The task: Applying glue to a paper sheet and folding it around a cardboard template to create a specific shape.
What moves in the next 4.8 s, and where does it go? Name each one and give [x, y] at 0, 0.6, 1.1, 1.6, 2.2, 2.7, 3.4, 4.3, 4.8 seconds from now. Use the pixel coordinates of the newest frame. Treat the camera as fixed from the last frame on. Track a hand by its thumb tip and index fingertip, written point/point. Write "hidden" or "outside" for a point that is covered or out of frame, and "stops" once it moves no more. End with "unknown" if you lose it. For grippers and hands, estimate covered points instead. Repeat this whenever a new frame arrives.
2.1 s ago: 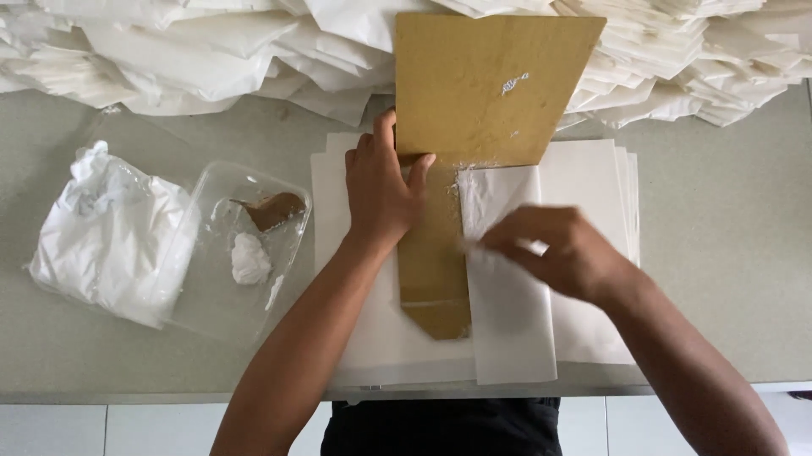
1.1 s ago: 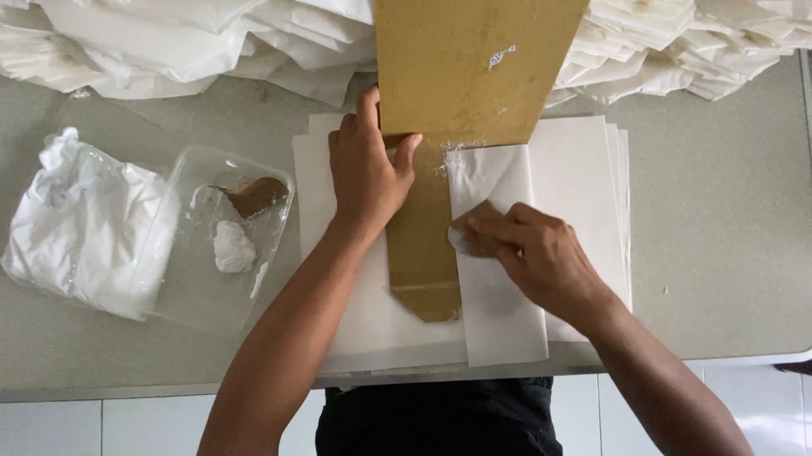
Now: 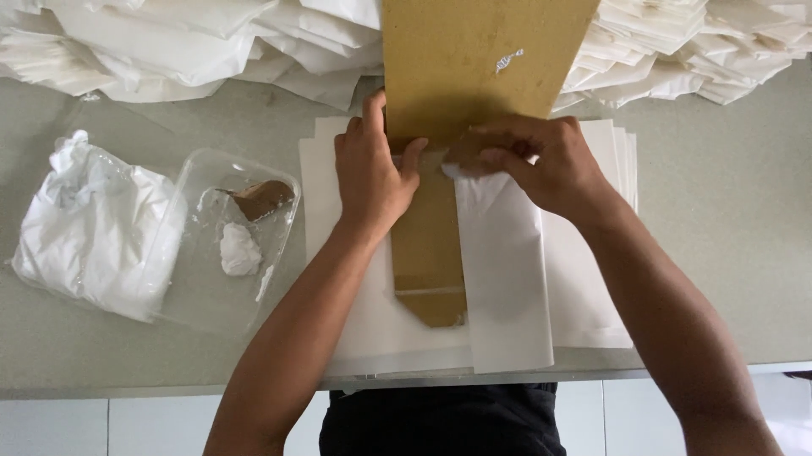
small brown cardboard glue spreader: [469, 153] [469, 143] [464, 138] [481, 139] [477, 166] [482, 237] [478, 234] [485, 325] [475, 342]
tan folded cardboard template: [463, 127] [462, 116] [462, 108] [463, 117] [463, 129] [463, 135] stops
right hand: [482, 150]/[476, 128] [484, 143]/[480, 126] [477, 137]/[478, 115] [496, 136]/[496, 115] [493, 161]/[488, 143] [504, 240]/[493, 244] [514, 237]/[478, 239] [525, 308]/[474, 313] [520, 336]/[471, 342]

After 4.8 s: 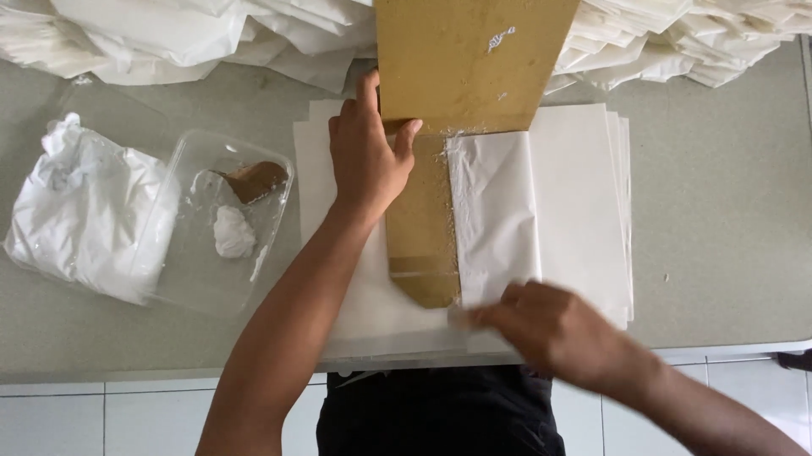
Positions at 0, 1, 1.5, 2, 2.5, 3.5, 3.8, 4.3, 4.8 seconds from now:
small brown cardboard glue spreader: [468, 318] [459, 193] [465, 197] [475, 306] [479, 310] [484, 294] [484, 307] [484, 346] [481, 282]
right hand: [514, 312]/[465, 317] [489, 178]/[462, 186] [493, 199]/[465, 201] [491, 306]/[480, 308] [510, 316]/[479, 321] [499, 303]/[495, 276] [498, 304]/[478, 284] [517, 337]/[476, 341] [501, 280]/[475, 259]

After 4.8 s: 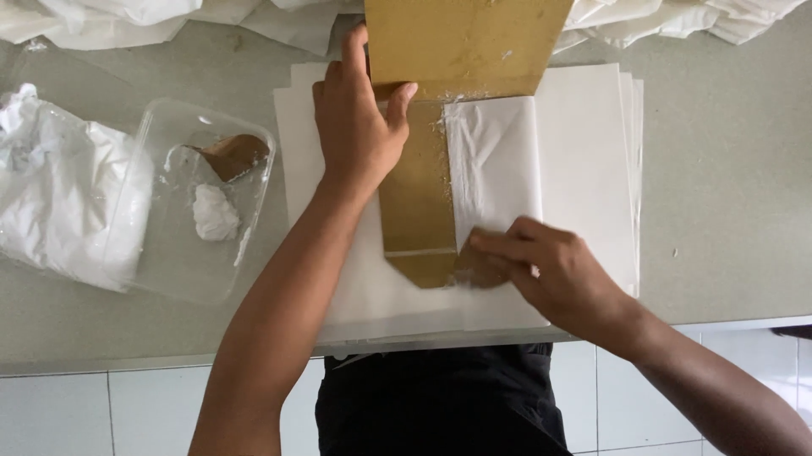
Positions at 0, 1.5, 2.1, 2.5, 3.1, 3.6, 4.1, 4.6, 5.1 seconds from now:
small brown cardboard glue spreader: [480, 263] [184, 194] [183, 174] [365, 165] [484, 289] [476, 276] [475, 301] [481, 335] [483, 303]
tan folded cardboard template: [454, 85] [460, 86] [466, 82] [465, 54] [454, 83] stops
left hand: [413, 86]/[372, 39] [412, 90]/[375, 41] [418, 86]/[375, 30] [430, 99]/[367, 30] [410, 86]/[372, 36] stops
right hand: [500, 262]/[473, 239] [216, 176]/[161, 182] [215, 170]/[185, 141] [398, 157]/[398, 131] [501, 291]/[476, 293] [516, 273]/[475, 275] [501, 298]/[478, 304] [484, 321]/[485, 326] [497, 298]/[474, 304]

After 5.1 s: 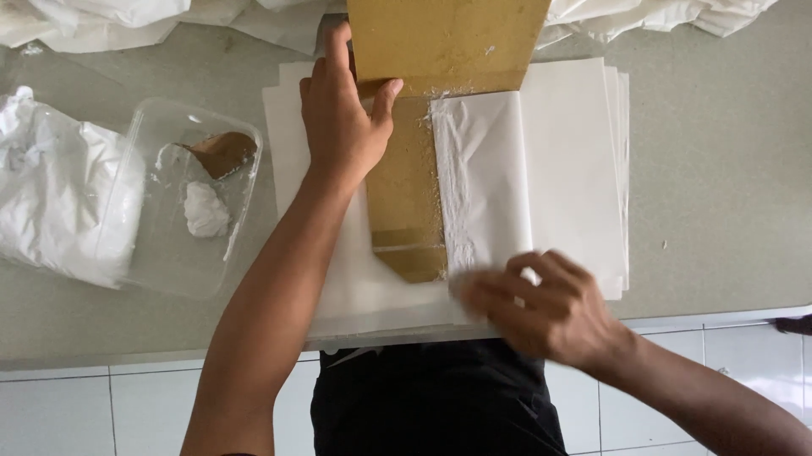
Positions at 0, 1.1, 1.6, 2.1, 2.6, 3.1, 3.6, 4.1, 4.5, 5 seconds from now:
small brown cardboard glue spreader: [471, 295] [442, 238] [241, 172] [242, 184] stops
tan folded cardboard template: [440, 81] [443, 81] [443, 76] [440, 39] [440, 71] stops
left hand: [394, 85]/[358, 41] [399, 81]/[353, 33] [402, 85]/[354, 37] [379, 66]/[334, 26] [360, 41]/[341, 40] [350, 127]/[318, 62] [365, 142]/[340, 102] [356, 166]/[317, 97] [335, 170]/[295, 83] [319, 165]/[275, 81]
right hand: [484, 289]/[462, 295] [493, 232]/[434, 231] [244, 171]/[249, 188] [344, 111]/[336, 116] [527, 44]/[513, 42] [553, 50]/[513, 29] [512, 73]/[528, 79] [498, 98]/[502, 93] [503, 102]/[505, 98] [513, 94]/[516, 96]

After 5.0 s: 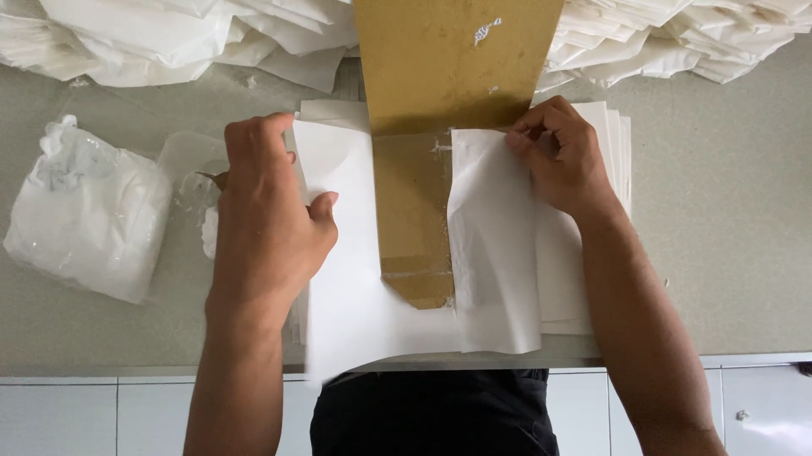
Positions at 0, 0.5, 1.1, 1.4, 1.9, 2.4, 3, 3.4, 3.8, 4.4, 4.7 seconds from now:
white paper sheet: [467, 247] [481, 246] [513, 244] [490, 243] [468, 242] [469, 242] [475, 254] [468, 255] [466, 256] [466, 255] [470, 247]
left hand: [329, 202]/[293, 129] [328, 193]/[295, 129] [323, 189]/[301, 125] [341, 190]/[312, 121] [361, 180]/[344, 128] [398, 172]/[384, 143] [367, 179]/[361, 154] [349, 186]/[343, 150] [361, 192]/[357, 155] [445, 198]/[443, 171] [444, 192]/[438, 171]
right hand: [516, 137]/[518, 140] [527, 131]/[527, 136] [544, 116]/[545, 129] [524, 132]/[528, 116] [501, 136]/[510, 104] [496, 137]/[504, 103] [527, 130]/[523, 110] [518, 128]/[524, 112] [519, 124]/[525, 111] [513, 123]/[525, 111] [533, 157]/[535, 136]

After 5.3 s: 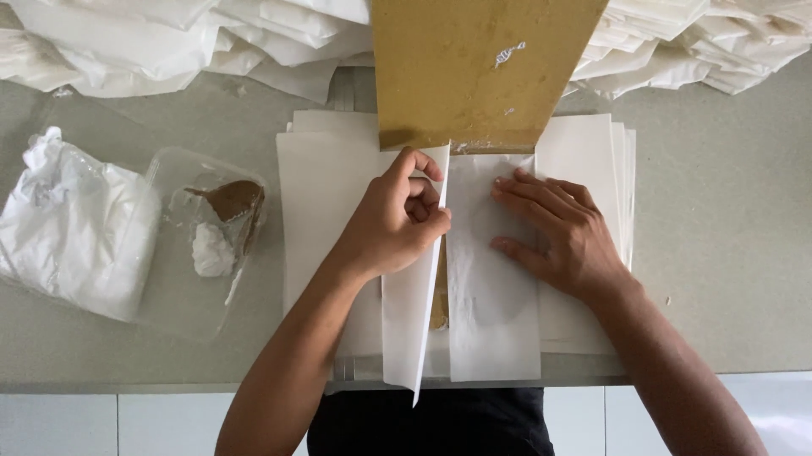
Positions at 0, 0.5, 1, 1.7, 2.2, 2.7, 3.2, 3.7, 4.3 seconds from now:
left hand: [439, 217]/[439, 184] [446, 223]/[443, 192] [453, 223]/[449, 195] [435, 220]/[452, 184] [439, 298]/[451, 275] [448, 348]/[455, 319] [457, 228]/[467, 198] [450, 251]/[466, 197] [461, 303]/[445, 244]

